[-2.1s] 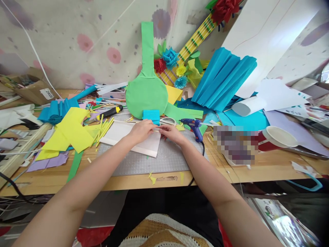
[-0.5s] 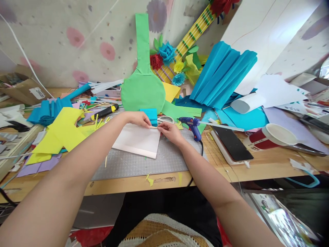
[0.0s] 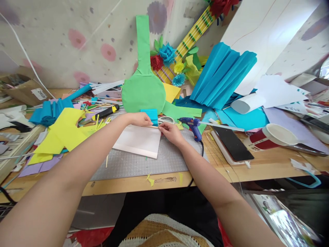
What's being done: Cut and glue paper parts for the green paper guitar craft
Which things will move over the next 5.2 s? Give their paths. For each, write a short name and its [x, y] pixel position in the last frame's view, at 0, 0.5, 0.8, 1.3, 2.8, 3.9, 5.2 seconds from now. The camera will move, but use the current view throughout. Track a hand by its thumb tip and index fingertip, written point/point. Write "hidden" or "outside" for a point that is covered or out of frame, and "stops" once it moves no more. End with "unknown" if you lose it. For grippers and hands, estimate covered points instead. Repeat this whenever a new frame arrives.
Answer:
white paper sheet: [137, 141] [137, 140] [137, 140] [136, 141] [132, 137] stops
left hand: [152, 127]/[148, 129] [153, 127]/[146, 129] [151, 129]/[149, 131] [149, 129]/[149, 131] [145, 128]/[147, 129] [144, 125]/[142, 127] [146, 125]/[146, 119]

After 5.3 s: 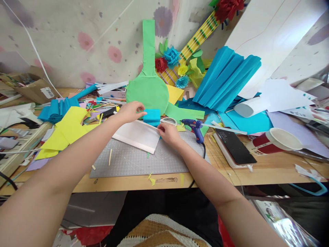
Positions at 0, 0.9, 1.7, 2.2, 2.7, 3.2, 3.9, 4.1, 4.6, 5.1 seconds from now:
white paper sheet: [137, 136] [128, 120] [126, 108] [127, 106] [126, 100] [124, 103] [119, 107] [119, 106] [126, 108] [130, 111]
white-handled scissors: [169, 121] [169, 121] [169, 121] [169, 121] [169, 121] [169, 121] [169, 121] [175, 126] [170, 104] [148, 110]
right hand: [159, 130]/[157, 130] [145, 130]/[147, 131] [135, 124]/[136, 125] [133, 125]/[135, 124] [124, 123]/[126, 122] [151, 123]/[151, 121] [175, 132]/[178, 131] [182, 134]/[186, 133] [162, 115]/[170, 116] [142, 125]/[146, 120]

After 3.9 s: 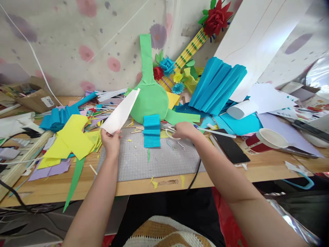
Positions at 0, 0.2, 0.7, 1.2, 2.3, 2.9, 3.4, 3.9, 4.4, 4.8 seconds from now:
white paper sheet: [121, 114] [120, 113] [127, 114] [131, 117] [132, 117] [135, 126] [135, 127] [137, 126] stops
white-handled scissors: [171, 132] [176, 133] [171, 115] [149, 119] [164, 121] [160, 108] [153, 107] [151, 109] stops
left hand: [120, 130]/[110, 124] [120, 129]/[111, 125] [131, 132]/[128, 128] [145, 134]/[145, 131] [113, 120]/[113, 119] [123, 121]/[120, 119] [129, 119]/[128, 117] [130, 119]/[130, 114] [129, 119]/[129, 116] [130, 119]/[132, 117]
right hand: [174, 135]/[177, 134] [181, 137]/[184, 136] [162, 121]/[169, 120] [143, 130]/[147, 125] [162, 130]/[164, 126] [154, 119]/[159, 114] [152, 116]/[155, 111] [151, 115]/[153, 112] [151, 116]/[153, 112] [151, 118]/[154, 114]

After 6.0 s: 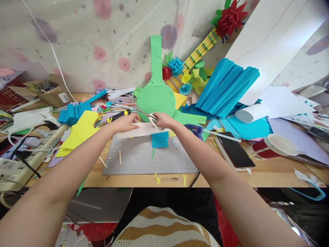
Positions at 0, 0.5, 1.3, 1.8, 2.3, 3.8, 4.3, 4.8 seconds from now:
white paper sheet: [143, 130] [143, 127] [130, 106] [128, 106] [140, 107] [133, 112] stops
white-handled scissors: [150, 117] [150, 116] [171, 110] [172, 117] [171, 120] [167, 121] [166, 116] [147, 124]
short wooden stick: hidden hidden hidden hidden hidden hidden [158, 123] [141, 130]
left hand: [138, 127]/[139, 121] [139, 125]/[140, 127] [137, 120]/[136, 120] [135, 120]/[136, 120] [143, 127]/[143, 128] [139, 125]/[141, 127] [141, 125]/[143, 125] [141, 126]/[144, 125]
right hand: [153, 125]/[153, 121] [152, 120]/[154, 117] [164, 113]/[166, 109] [165, 122]/[167, 120] [164, 123]/[167, 124] [168, 126]/[171, 125] [156, 127]/[161, 125] [142, 134]/[145, 129]

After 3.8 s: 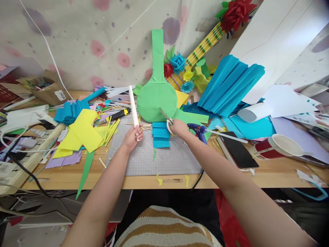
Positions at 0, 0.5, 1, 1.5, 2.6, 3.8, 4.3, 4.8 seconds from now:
white paper sheet: [134, 111] [134, 110] [133, 112] [133, 112] [148, 115] [136, 112] stops
short folded white paper piece: hidden hidden hidden hidden hidden [140, 132] [122, 121] [118, 123]
white-handled scissors: [168, 120] [167, 116] [148, 123] [148, 126] [161, 129] [167, 120] [179, 134] [179, 135]
short wooden stick: hidden [159, 123] [142, 130] [141, 130] hidden hidden hidden hidden
left hand: [140, 125]/[142, 126] [141, 124]/[144, 125] [142, 125]/[145, 124] [143, 126]/[144, 125] [149, 132]/[150, 132] [145, 128]/[146, 128] [126, 119]/[126, 119] [126, 123]/[123, 123]
right hand: [169, 125]/[173, 125] [158, 127]/[163, 124] [143, 133]/[145, 128] [143, 133]/[145, 128] [155, 136]/[161, 134] [161, 123]/[169, 128] [177, 133]/[182, 134] [175, 130]/[175, 128]

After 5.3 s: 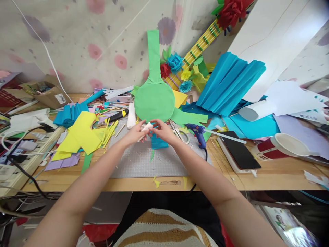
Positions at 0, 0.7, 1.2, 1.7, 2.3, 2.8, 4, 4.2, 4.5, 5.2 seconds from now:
white paper sheet: [132, 115] [129, 112] [115, 110] stops
short folded white paper piece: [145, 130] [154, 133] [154, 133] [154, 136] [156, 130] [155, 126] [153, 128] [152, 128] [147, 128] [142, 129]
short wooden stick: [120, 130] [120, 130] [129, 127] [152, 129] hidden hidden hidden hidden hidden hidden
left hand: [151, 131]/[148, 121] [128, 120]/[124, 117] [129, 130]/[124, 127] [150, 129]/[150, 131] [152, 131]/[152, 131] [149, 126]/[145, 125] [152, 133]/[151, 131] [151, 131]/[149, 130] [147, 129]/[145, 127] [141, 130]/[140, 128]
right hand: [150, 128]/[150, 124] [158, 128]/[160, 128] [159, 127]/[160, 126] [156, 128]/[160, 129] [159, 125]/[160, 127] [157, 128]/[162, 127] [160, 126]/[159, 124] [160, 125]/[160, 123] [153, 130]/[154, 127] [152, 133]/[152, 127]

